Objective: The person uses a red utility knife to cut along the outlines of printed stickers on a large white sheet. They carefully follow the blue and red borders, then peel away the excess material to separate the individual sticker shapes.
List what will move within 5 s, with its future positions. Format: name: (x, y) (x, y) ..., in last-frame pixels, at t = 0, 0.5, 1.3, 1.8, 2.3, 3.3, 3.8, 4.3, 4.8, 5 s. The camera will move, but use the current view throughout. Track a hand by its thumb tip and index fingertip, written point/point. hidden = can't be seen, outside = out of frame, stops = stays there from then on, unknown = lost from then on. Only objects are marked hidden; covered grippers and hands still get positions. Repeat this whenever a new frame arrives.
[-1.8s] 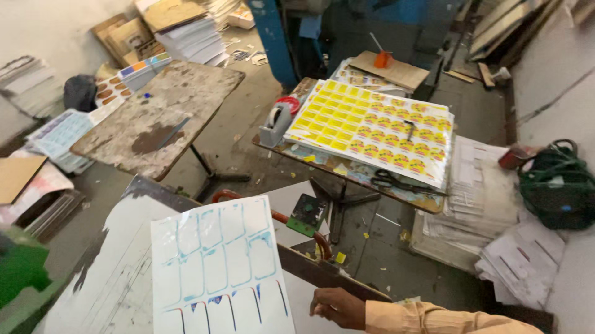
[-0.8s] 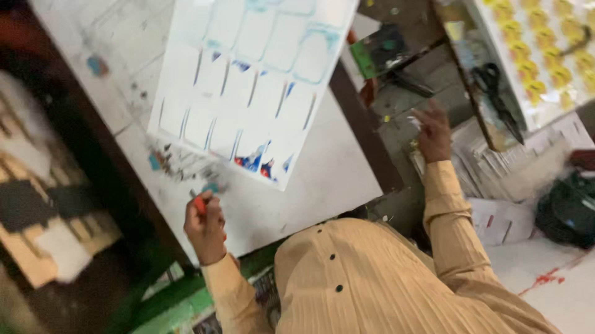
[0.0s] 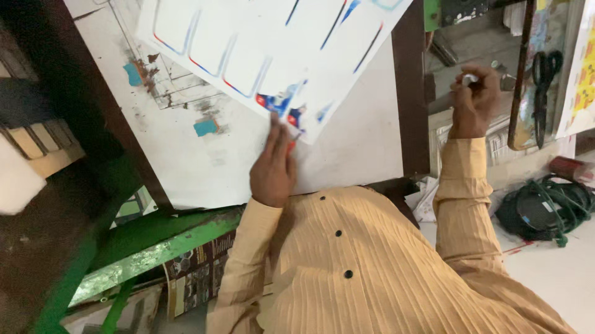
large white sticker sheet: (284, 32) (329, 65) (325, 84) (322, 83) (319, 78) (318, 68) (316, 69) (317, 68) (317, 72) (319, 76)
red utility knife: (290, 147) (348, 177) (312, 152) (304, 128) (306, 129) (361, 109) (354, 108) (355, 111) (367, 108) (367, 107)
small crumpled sticker scrap: (469, 80) (444, 111) hidden hidden hidden hidden hidden hidden hidden hidden
long branched white sticker waste strip: hidden hidden hidden hidden hidden hidden hidden hidden (328, 122) (313, 153)
left hand: (290, 155)/(285, 127) (349, 183)/(357, 162) (316, 154)/(312, 147) (307, 131)/(305, 121) (308, 132)/(306, 122) (314, 106)/(314, 96) (314, 101)/(316, 95) (332, 100)/(339, 81) (313, 136)/(315, 130) (290, 170)/(295, 162)
right hand: (464, 73)/(466, 66) (456, 111)/(451, 108) (361, 133)/(357, 123) (351, 125)/(350, 114) (344, 117)/(340, 97) (366, 110)/(359, 92) (359, 109)/(350, 90) (355, 112)/(348, 94) (369, 106)/(364, 92) (368, 105)/(363, 92)

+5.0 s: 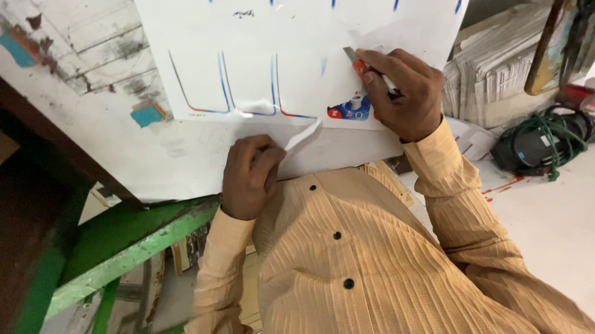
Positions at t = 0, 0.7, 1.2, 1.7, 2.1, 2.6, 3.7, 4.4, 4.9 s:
large white sticker sheet: (299, 37) (295, 43) (298, 12) (293, 4) (314, 28) (314, 28) (314, 28) (329, 41) (331, 36)
red utility knife: (370, 74) (366, 79) (365, 77) (371, 81) (375, 103) (285, 157) (249, 182) (245, 108) (232, 111)
long branched white sticker waste strip: (301, 136) (215, 120) (179, 109) (135, 145) (216, 162) (241, 161) (273, 145) (291, 132) (287, 126)
left hand: (275, 160)/(279, 152) (158, 132)/(161, 127) (76, 101)/(80, 98) (30, 171)/(33, 172) (143, 171)/(132, 160) (260, 186)/(213, 182) (227, 172)/(267, 160) (247, 114)/(246, 86) (229, 126)/(231, 97)
right hand: (371, 71)/(364, 53) (368, 76)/(358, 58) (366, 75)/(358, 57) (374, 78)/(364, 63) (374, 106)/(359, 87) (285, 160)/(275, 144) (296, 158)/(291, 139) (307, 145)/(307, 141) (305, 140)/(303, 138)

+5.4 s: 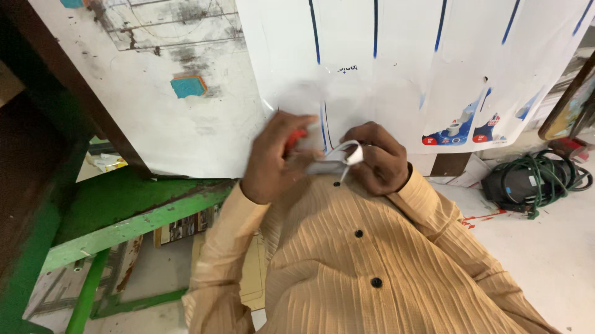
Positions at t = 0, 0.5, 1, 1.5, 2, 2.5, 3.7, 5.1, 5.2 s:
large white sticker sheet: (400, 51) (400, 51) (404, 55) (398, 57) (394, 51) (398, 47) (406, 70) (427, 137) (427, 137)
red utility knife: (292, 141) (327, 163) (220, 164) (251, 183) (223, 125) (191, 117) (153, 151) (280, 160) (264, 161)
long branched white sticker waste strip: (342, 158) (324, 171) (220, 164) (248, 187) (282, 142) (278, 139) (192, 128) (538, 115) (585, 93)
left hand: (322, 154)/(314, 117) (319, 165)/(317, 152) (229, 162)/(226, 158) (276, 183)/(262, 174) (228, 131)/(228, 106) (214, 117)/(220, 102) (137, 143)/(126, 136) (286, 152)/(287, 145) (275, 151)/(274, 146)
right hand: (350, 156)/(357, 156) (337, 177)/(350, 137) (341, 140)/(335, 131) (327, 166)/(304, 143) (308, 164)/(297, 148) (308, 156)/(303, 145) (298, 156)/(286, 142) (542, 128)/outside (558, 128)/outside

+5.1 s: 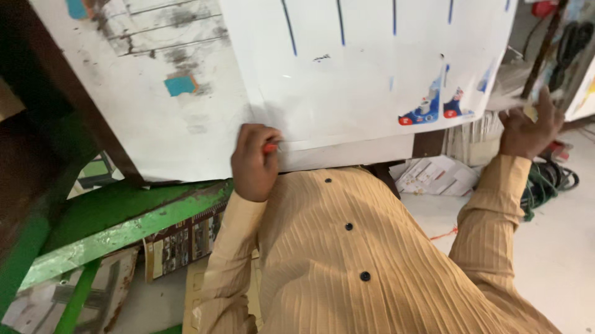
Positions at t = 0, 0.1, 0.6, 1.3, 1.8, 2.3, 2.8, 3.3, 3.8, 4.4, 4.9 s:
large white sticker sheet: (367, 46) (367, 46) (367, 46) (367, 46) outside outside outside outside outside outside outside
red utility knife: (269, 148) (254, 150) (305, 172) (229, 109) (311, 121) (335, 75) (321, 86) (288, 1) (285, 13) (262, 15) outside
long branched white sticker waste strip: (507, 100) (543, 74) hidden hidden hidden hidden hidden hidden hidden hidden hidden
left hand: (274, 141)/(275, 133) (264, 140)/(262, 135) (327, 169)/(336, 144) (239, 114)/(234, 91) (311, 129)/(317, 102) (337, 80)/(333, 67) (319, 95)/(317, 84) (282, 12)/outside (281, 29)/(284, 8) (261, 25)/(263, 9) (273, 2)/outside
right hand: (513, 112)/(553, 78) (527, 109)/(566, 73) (379, 150)/(370, 133) (428, 74)/(442, 42) (394, 81)/(381, 36) (358, 72)/(370, 28) (359, 68)/(370, 26) outside outside outside outside

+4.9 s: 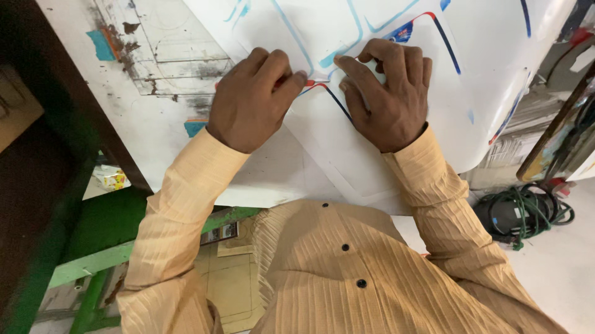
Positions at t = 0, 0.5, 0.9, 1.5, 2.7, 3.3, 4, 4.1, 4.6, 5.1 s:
large white sticker sheet: (381, 56) (379, 58) (378, 59) (378, 63) (376, 56) (376, 56) (375, 46) (375, 46) (375, 46) (383, 35)
red utility knife: (296, 84) (296, 93) (286, 107) (324, 141) (317, 120) (231, 164) (256, 126) (269, 117) (305, 96) (317, 97)
thin red and dark blue sticker waste strip: hidden hidden hidden hidden (334, 102) (274, 147) (398, 89) (419, 63) (341, 34) (319, 26)
left hand: (293, 88)/(300, 78) (290, 102)/(295, 91) (285, 116)/(285, 109) (317, 149)/(326, 132) (341, 118)/(330, 97) (254, 152)/(255, 153) (259, 134)/(259, 108) (269, 124)/(273, 95) (310, 95)/(303, 83) (323, 88)/(317, 89)
right hand: (349, 84)/(343, 64) (348, 83)/(343, 64) (353, 83)/(345, 65) (381, 91)/(359, 85) (338, 110)/(360, 56) (328, 124)/(333, 82) (392, 96)/(385, 78) (403, 62)/(401, 53) (339, 28)/(323, 16) (329, 20)/(308, 9)

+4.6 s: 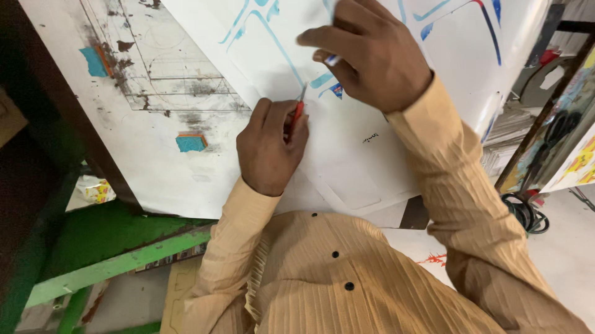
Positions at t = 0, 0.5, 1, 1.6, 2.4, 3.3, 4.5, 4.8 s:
large white sticker sheet: (363, 60) (369, 61) (373, 58) (365, 29) (375, 5) outside (376, 14) (378, 24)
red utility knife: (297, 116) (309, 117) (292, 134) (237, 49) outside (231, 38) (292, 112) (257, 158)
thin red and dark blue sticker waste strip: (332, 60) (311, 52) (316, 53) (320, 26) (312, 26) (306, 41) (327, 8) (317, 18)
thin light blue sticker waste strip: hidden hidden hidden hidden hidden (278, 39) (303, 84) (290, 130)
left hand: (302, 115)/(295, 104) (314, 108)/(308, 109) (297, 135)/(294, 126) (244, 48)/(242, 32) (230, 14)/(226, 16) (242, 44)/(232, 24) (303, 111)/(296, 101) (272, 163)/(270, 152)
right hand: (329, 54)/(315, 44) (319, 46)/(300, 37) (321, 44)/(303, 36) (309, 31)/outside (298, 41)/outside (290, 35)/(279, 7) (321, 4)/outside (314, 10)/(294, 7)

